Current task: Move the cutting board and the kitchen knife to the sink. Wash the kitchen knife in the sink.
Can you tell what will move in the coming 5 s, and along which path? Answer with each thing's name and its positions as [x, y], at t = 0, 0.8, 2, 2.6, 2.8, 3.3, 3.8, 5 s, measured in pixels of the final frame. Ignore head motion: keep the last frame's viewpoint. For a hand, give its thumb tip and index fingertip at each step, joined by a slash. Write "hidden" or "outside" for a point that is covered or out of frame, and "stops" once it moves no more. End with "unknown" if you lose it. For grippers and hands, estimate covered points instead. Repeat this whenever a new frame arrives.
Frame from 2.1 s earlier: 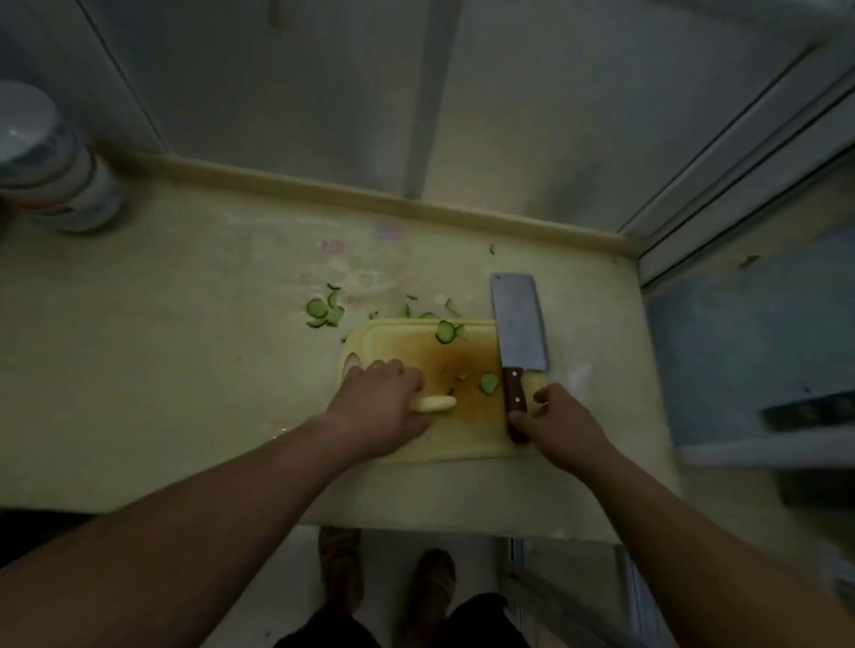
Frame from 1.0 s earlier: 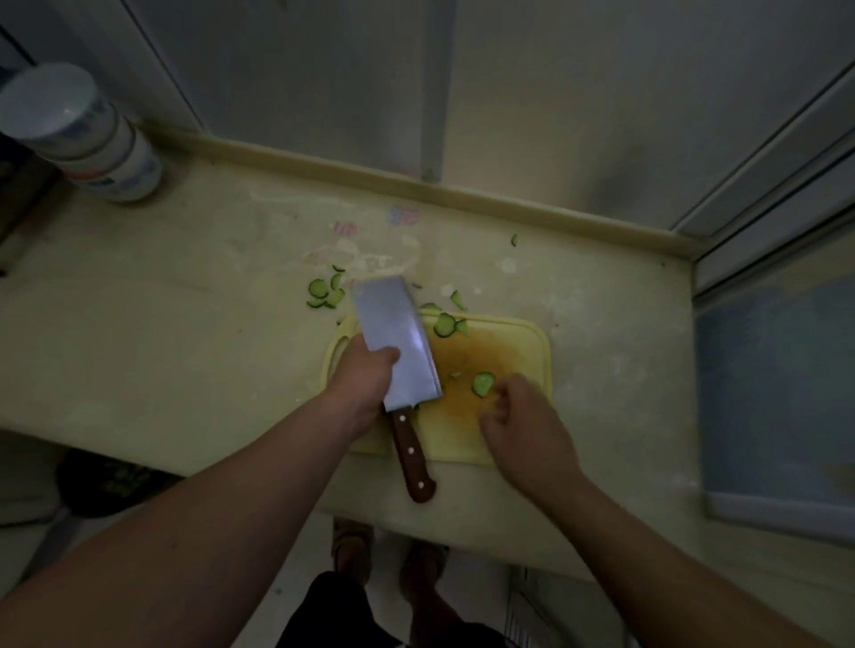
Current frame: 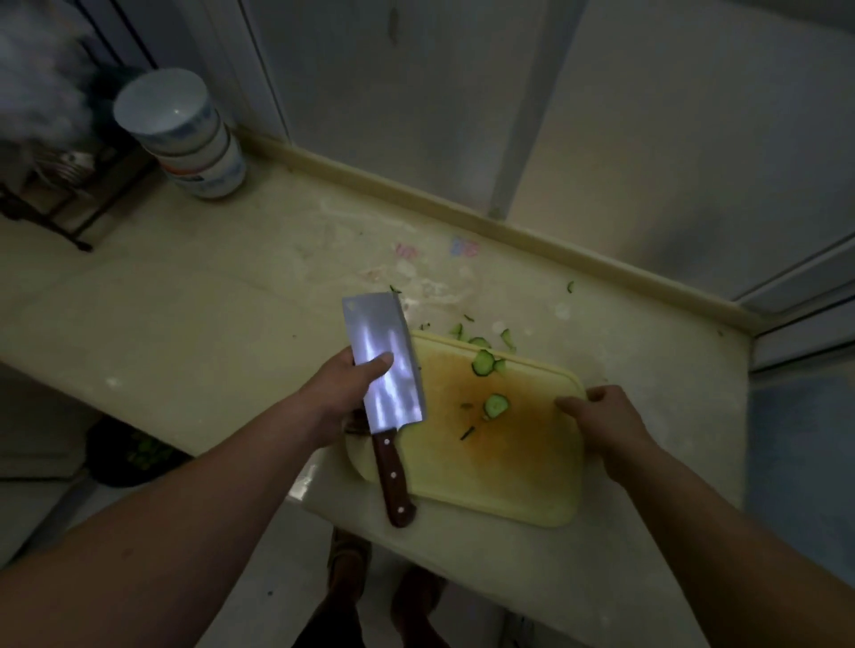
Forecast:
cleaver with brown wooden handle: [386, 387] [57, 441] outside outside outside outside outside outside
yellow plastic cutting board: [470, 428] [191, 399] outside outside outside outside outside outside
left hand: [389, 355]/[391, 351] [9, 404]/[25, 398] outside outside outside outside outside outside
right hand: [557, 398]/[582, 399] [298, 332]/[310, 286] outside outside outside outside outside outside

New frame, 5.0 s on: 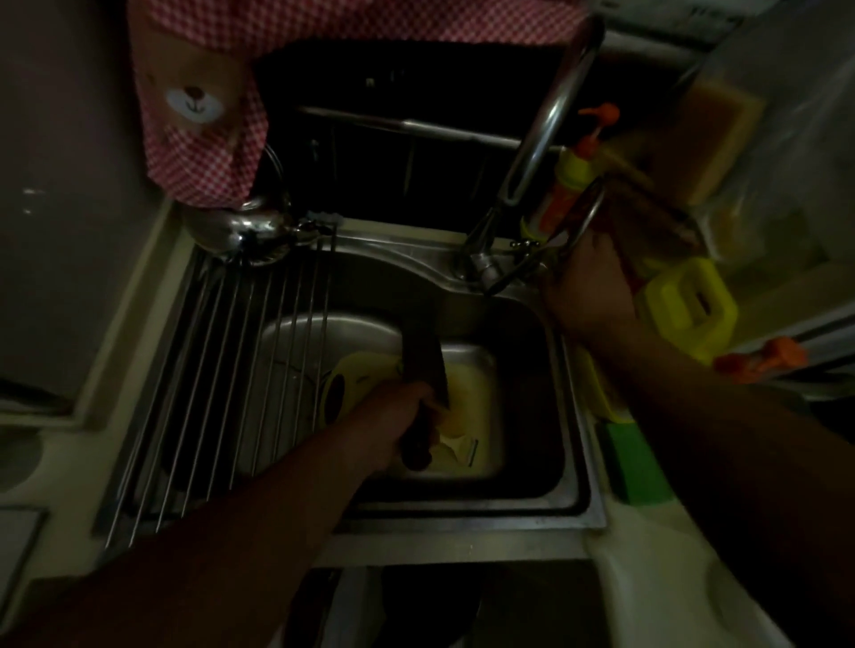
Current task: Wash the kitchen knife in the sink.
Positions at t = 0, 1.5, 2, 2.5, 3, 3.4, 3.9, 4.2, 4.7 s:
cleaver with brown wooden handle: [422, 381] [394, 390] [389, 373] [392, 369] [392, 393] [380, 394] [382, 390] [398, 359] [434, 346]
chrome faucet lever handle: [530, 267] [541, 281] stops
left hand: [431, 395]/[438, 411] [380, 389]/[396, 412] [363, 374]/[375, 396] [385, 394]/[390, 402] [370, 417]/[367, 445] [354, 420]/[359, 439] [363, 415]/[365, 438] [399, 387]/[404, 401] [430, 408]/[416, 379]
right hand: [546, 272]/[568, 251] [440, 373]/[445, 335] [442, 381]/[439, 361] [423, 385]/[416, 395] [459, 347]/[454, 357] [451, 344]/[442, 346] [446, 337]/[428, 349] [423, 387]/[413, 385] [424, 368]/[416, 368]

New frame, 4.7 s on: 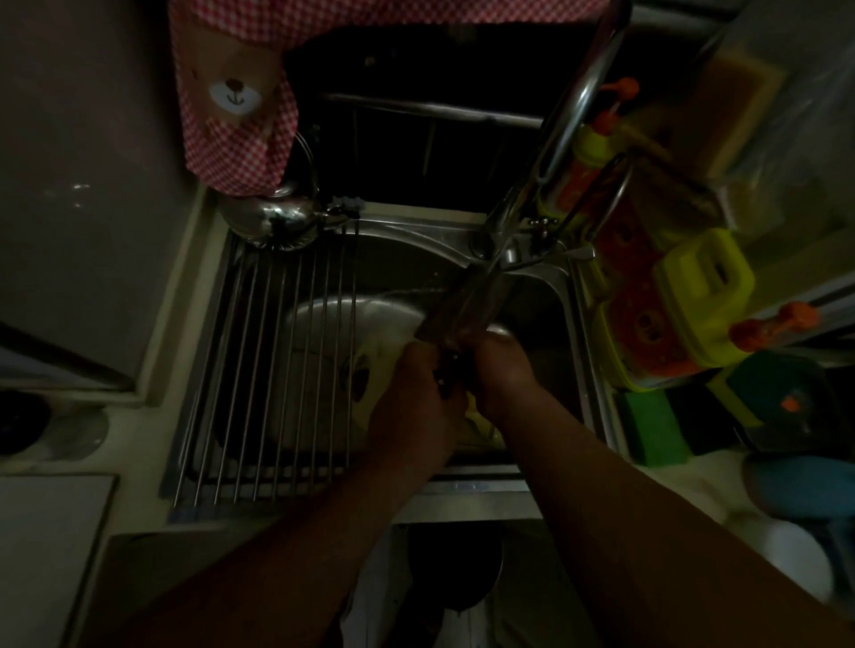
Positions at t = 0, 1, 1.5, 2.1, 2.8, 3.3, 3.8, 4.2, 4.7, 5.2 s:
cleaver with brown wooden handle: [461, 321] [471, 337] [465, 320] [449, 331] [431, 366] [453, 360] [449, 338] [446, 357] [417, 337] [297, 332]
left hand: [460, 377]/[446, 352] [460, 406]/[455, 400] [462, 326]/[439, 344] [454, 374]/[458, 393] [433, 407]/[438, 418] [443, 423]/[439, 415] [420, 347]/[433, 379] [426, 370]/[443, 397] [423, 414]/[427, 413] [256, 401]/[253, 374]
right hand: [451, 342]/[444, 343] [471, 320]/[458, 339] [480, 333]/[453, 339] [433, 350]/[421, 358] [450, 364]/[446, 324] [514, 319]/[506, 323] [486, 343]/[480, 357] [504, 387]/[510, 391] [471, 414]/[468, 425] [376, 397]/[374, 419]

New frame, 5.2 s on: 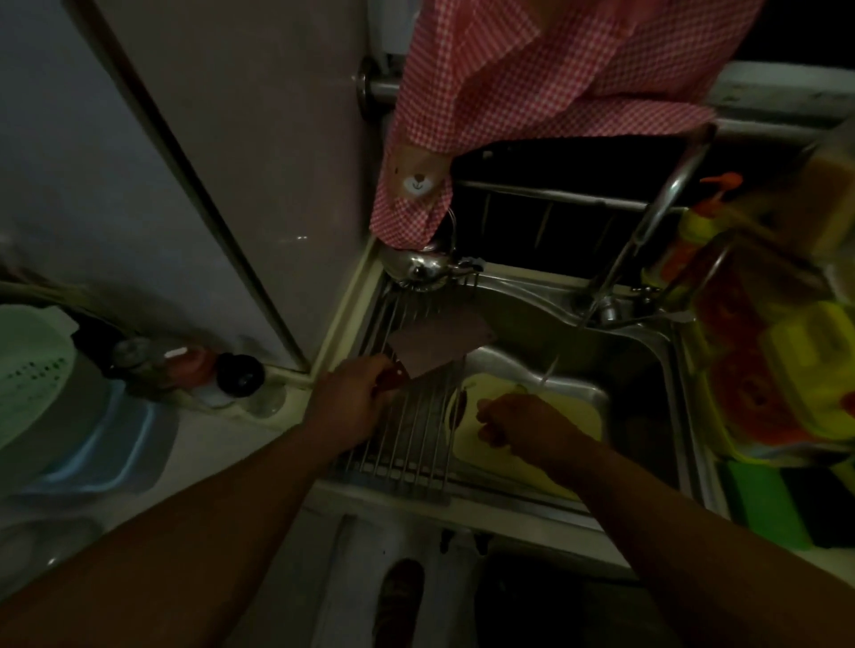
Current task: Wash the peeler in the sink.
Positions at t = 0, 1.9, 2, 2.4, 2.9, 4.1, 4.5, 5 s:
cleaver with brown wooden handle: [425, 350] [442, 337] stops
yellow Y-shaped peeler: [553, 458] [553, 458] [553, 458] [549, 420] [548, 368] [572, 379] [562, 359] [577, 348]

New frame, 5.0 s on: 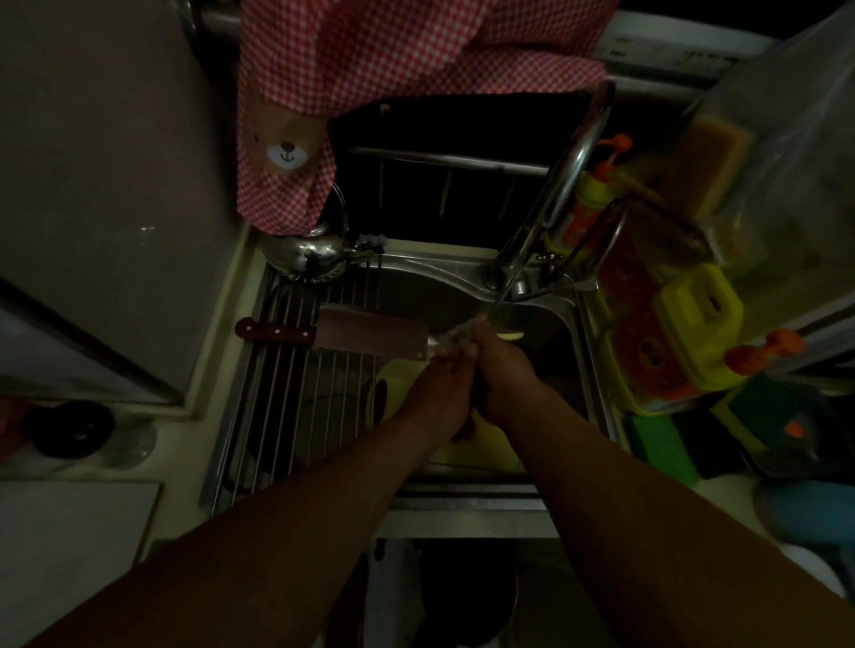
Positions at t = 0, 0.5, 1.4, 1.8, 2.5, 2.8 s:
yellow Y-shaped peeler: [492, 338] [475, 350] [465, 357] [463, 360] [432, 378] [330, 379]
left hand: [470, 341]/[488, 372] [483, 352]/[484, 349] [462, 375]/[464, 398] [453, 364]/[463, 390] [432, 387]/[430, 376] [317, 379]/[320, 382]
right hand: [476, 321]/[452, 335] [488, 318]/[463, 335] [485, 332]/[477, 352] [488, 335]/[475, 351] [453, 377]/[451, 385] [382, 397]/[376, 409]

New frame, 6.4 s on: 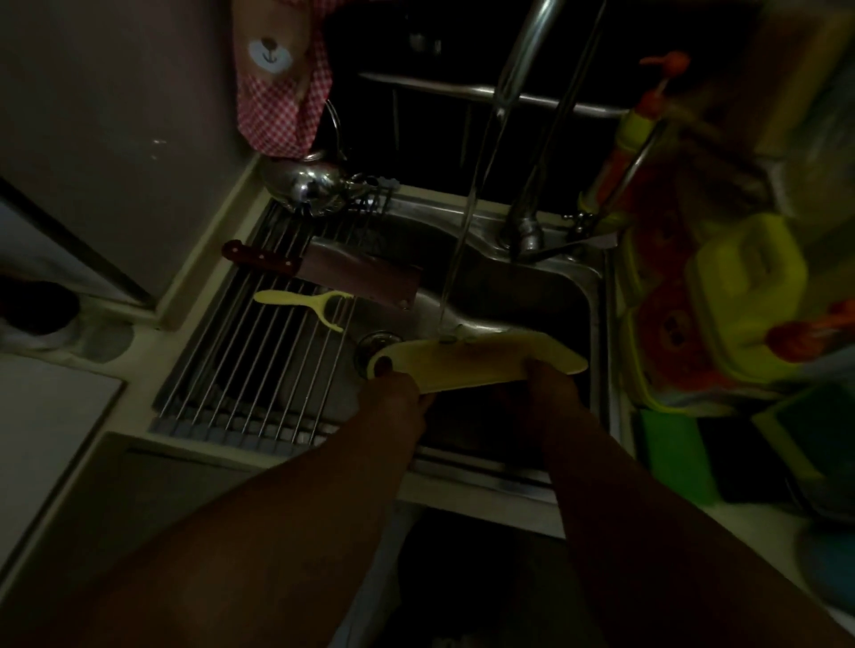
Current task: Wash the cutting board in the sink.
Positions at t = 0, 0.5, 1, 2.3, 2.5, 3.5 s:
yellow plastic cutting board: [474, 361] [470, 396] [429, 323] [400, 293] [420, 279] [474, 270]
left hand: [397, 372]/[395, 374] [400, 413]/[408, 395] [322, 270]/[360, 302] [313, 223]/[340, 252] [338, 226]/[358, 250] [422, 241]/[442, 247]
right hand: [532, 362]/[529, 365] [557, 375]/[565, 385] [357, 354]/[378, 295] [499, 295]/[532, 279] [426, 370]/[456, 301] [524, 259]/[515, 282]

